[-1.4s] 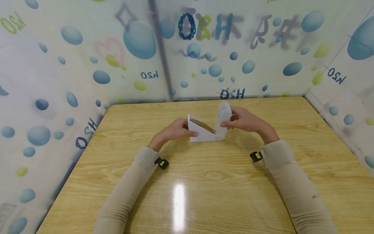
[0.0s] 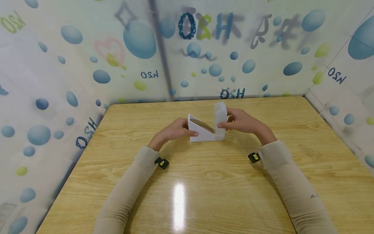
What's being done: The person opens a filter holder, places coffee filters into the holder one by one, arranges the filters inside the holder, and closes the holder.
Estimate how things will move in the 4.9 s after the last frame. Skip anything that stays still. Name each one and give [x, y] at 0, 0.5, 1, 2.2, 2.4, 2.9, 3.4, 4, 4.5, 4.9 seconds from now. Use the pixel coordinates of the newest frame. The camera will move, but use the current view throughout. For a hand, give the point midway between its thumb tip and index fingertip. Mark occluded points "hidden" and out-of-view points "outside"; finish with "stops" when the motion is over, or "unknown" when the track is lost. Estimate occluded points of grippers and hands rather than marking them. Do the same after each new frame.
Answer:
right hand: [215, 122] [213, 122] [211, 125] [209, 128] [209, 128] [208, 129] stops

